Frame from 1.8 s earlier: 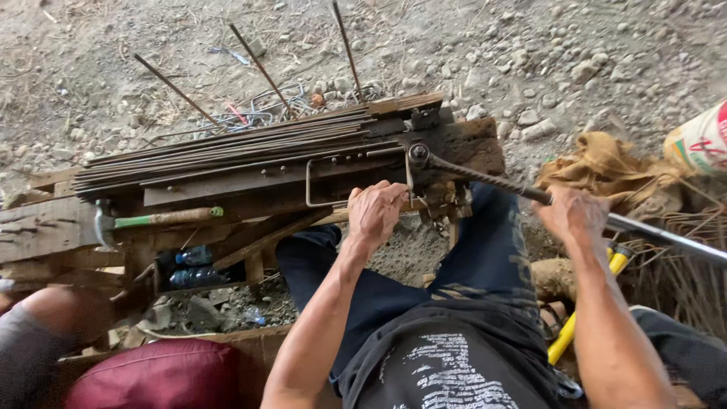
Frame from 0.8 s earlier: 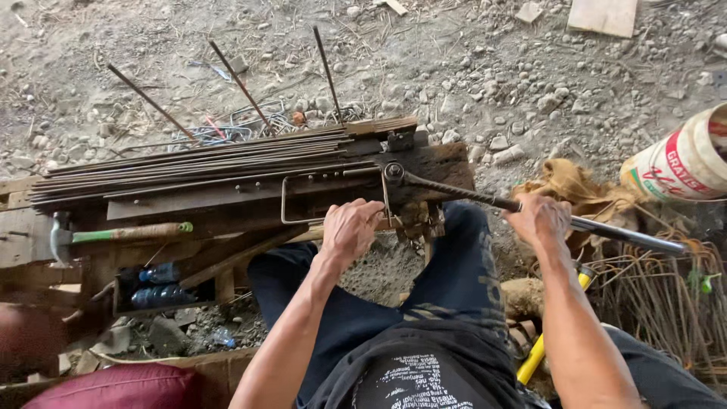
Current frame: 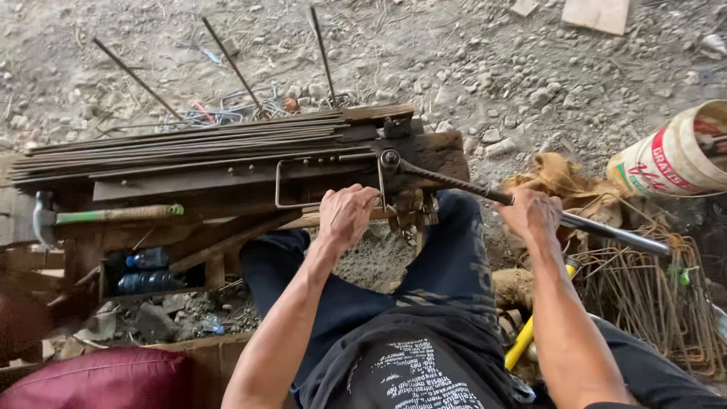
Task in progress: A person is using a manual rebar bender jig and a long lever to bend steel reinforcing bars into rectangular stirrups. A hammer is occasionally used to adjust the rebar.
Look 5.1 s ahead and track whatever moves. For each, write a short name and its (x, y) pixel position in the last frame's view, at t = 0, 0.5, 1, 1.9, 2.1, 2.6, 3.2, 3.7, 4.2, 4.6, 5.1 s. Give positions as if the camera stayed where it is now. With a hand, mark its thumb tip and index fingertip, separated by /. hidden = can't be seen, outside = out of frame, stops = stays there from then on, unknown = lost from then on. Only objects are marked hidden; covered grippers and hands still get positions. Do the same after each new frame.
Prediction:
long metal bending lever: (528, 206) (526, 216) (529, 202) (525, 173) (523, 169) (523, 165) (513, 147) (483, 103) (470, 88) (478, 91) (516, 143)
bent rebar stirrup: (327, 182) (328, 181) (329, 181) (332, 178) (322, 154) (346, 198) (357, 202) stops
left hand: (377, 199)/(378, 198) (376, 198)/(379, 196) (375, 198)/(380, 195) (306, 195)/(314, 171) (295, 147)/(300, 144) (375, 248)/(371, 218) (393, 243)/(379, 205) (391, 243)/(382, 206) (397, 240)/(383, 203) (395, 241)/(384, 203) (389, 244)/(380, 206)
right hand: (498, 206)/(507, 209) (495, 215)/(507, 221) (497, 201)/(508, 207) (507, 177)/(507, 180) (511, 173)/(507, 176) (514, 170)/(507, 171) (494, 153)/(496, 144) (482, 117)/(480, 108) (460, 93)/(465, 97) (468, 96)/(463, 99) (500, 151)/(499, 157)

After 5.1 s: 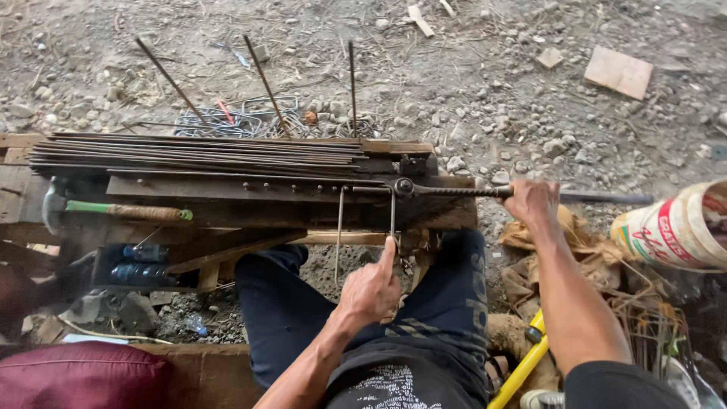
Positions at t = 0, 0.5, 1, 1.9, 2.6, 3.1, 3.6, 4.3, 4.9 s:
long metal bending lever: (528, 193) (531, 220) (529, 220) (526, 197) (530, 226) (528, 256) (516, 300) (531, 255) (533, 252)
bent rebar stirrup: (366, 233) (366, 235) (362, 232) (365, 234) (364, 233) (365, 228) (365, 233) (367, 212) (337, 72)
left hand: (391, 279)/(387, 239) (394, 282)/(389, 241) (394, 277)/(389, 235) (389, 276)/(387, 233) (393, 279)/(388, 237) (396, 274)/(389, 231) (398, 275)/(390, 233) (407, 206)/(419, 197) (262, 75)/(270, 71)
right hand: (511, 198)/(509, 203) (511, 219)/(519, 229) (504, 223)/(513, 229) (510, 203)/(509, 206) (503, 227)/(511, 234) (497, 251)/(512, 263) (475, 289)/(492, 298) (499, 251)/(514, 257) (489, 244)/(503, 234)

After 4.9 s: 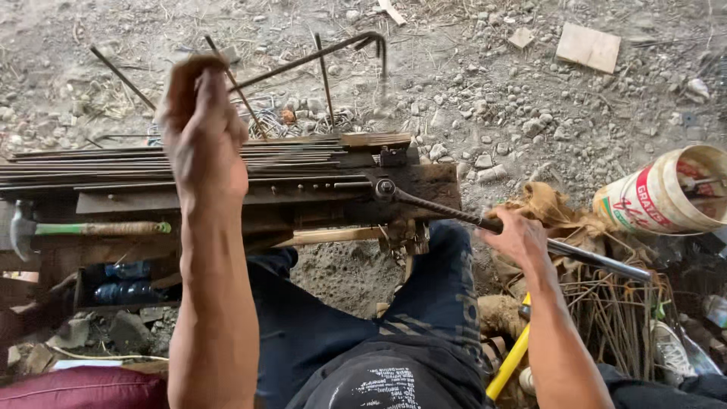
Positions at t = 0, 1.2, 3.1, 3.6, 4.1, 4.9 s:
long metal bending lever: (517, 233) (371, 78) stops
bent rebar stirrup: (301, 66) (79, 105) hidden hidden hidden hidden
straight steel rod: hidden hidden hidden (176, 146) (545, 183) (193, 205)
left hand: (221, 74)/(229, 69) (257, 285)/(259, 274) (283, 275)/(285, 271) (272, 269)/(274, 259) (330, 272)/(335, 257) (265, 202)/(261, 202)
right hand: (473, 229)/(486, 218) (137, 107)/(138, 117) (264, 125)/(273, 128) (289, 161)/(292, 162) (597, 140)/(613, 148) (404, 197)/(396, 197)

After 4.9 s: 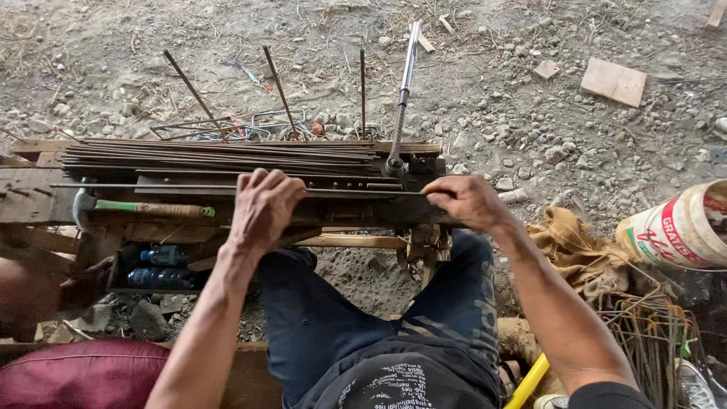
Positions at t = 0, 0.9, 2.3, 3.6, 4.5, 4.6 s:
long metal bending lever: (404, 94) (404, 94) (404, 94) (458, 115) (506, 152) (512, 156)
straight steel rod: (244, 189) (262, 181) (261, 178) (269, 174) stops
left hand: (305, 192)/(302, 192) (306, 183)/(301, 173) (308, 184)/(308, 175) (308, 183)/(305, 181) (307, 182)/(305, 175) (307, 183)/(306, 176)
right hand: (432, 199)/(424, 198) (418, 188)/(416, 186) (410, 183)/(410, 180) (462, 126)/(442, 125) (513, 149)/(508, 151) (518, 156)/(518, 160)

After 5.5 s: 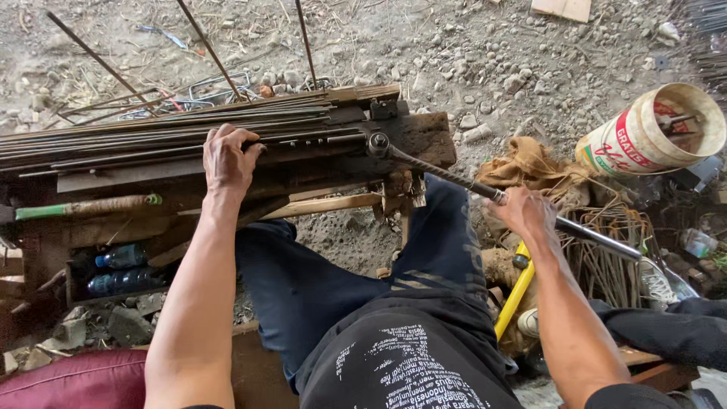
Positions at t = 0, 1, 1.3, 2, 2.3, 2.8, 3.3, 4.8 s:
long metal bending lever: (509, 201) (467, 76) (399, 39) (342, 34) stops
straight steel rod: (208, 150) (212, 153) (204, 152) (220, 157) (110, 149) (45, 218) (63, 206) (395, 170)
green-handled claw hammer: (73, 209) (73, 209) (73, 209) (73, 209) (73, 209) (73, 214) (170, 218) (508, 113)
left hand: (258, 148)/(254, 138) (272, 172)/(266, 150) (308, 184)/(303, 165) (341, 151)/(344, 144) (248, 248)/(263, 245) (186, 344)/(193, 335) (183, 358)/(200, 361) (337, 262)/(345, 274)
right hand: (487, 205)/(506, 214) (372, 137)/(385, 123) (366, 149)/(370, 135) (382, 169)/(383, 166) (273, 200)/(270, 200) (135, 212)/(120, 205) (233, 240)/(230, 232) (488, 147)/(487, 152)

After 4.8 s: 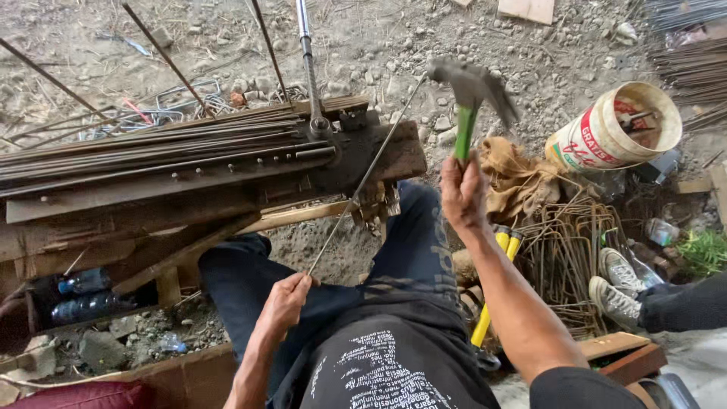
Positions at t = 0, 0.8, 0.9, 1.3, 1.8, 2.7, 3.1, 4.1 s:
straight steel rod: (363, 182) (376, 171) (377, 171) (374, 175) (367, 192) (395, 170) (382, 170) (343, 220)
green-handled claw hammer: (466, 127) (453, 166) (455, 168) (441, 163) (444, 166) (476, 214) (468, 213) (430, 165)
left hand: (309, 278)/(318, 289) (342, 259)/(348, 252) (342, 256)/(347, 247) (339, 255)/(341, 249) (328, 272)/(334, 275) (388, 215)/(397, 220) (358, 270)/(351, 267) (295, 323)/(285, 327)
right hand: (449, 160)/(450, 164) (453, 182)/(455, 198) (455, 182)/(458, 201) (443, 180)/(444, 187) (443, 177)/(443, 189) (464, 218)/(465, 231) (460, 216)/(460, 232) (433, 168)/(437, 178)

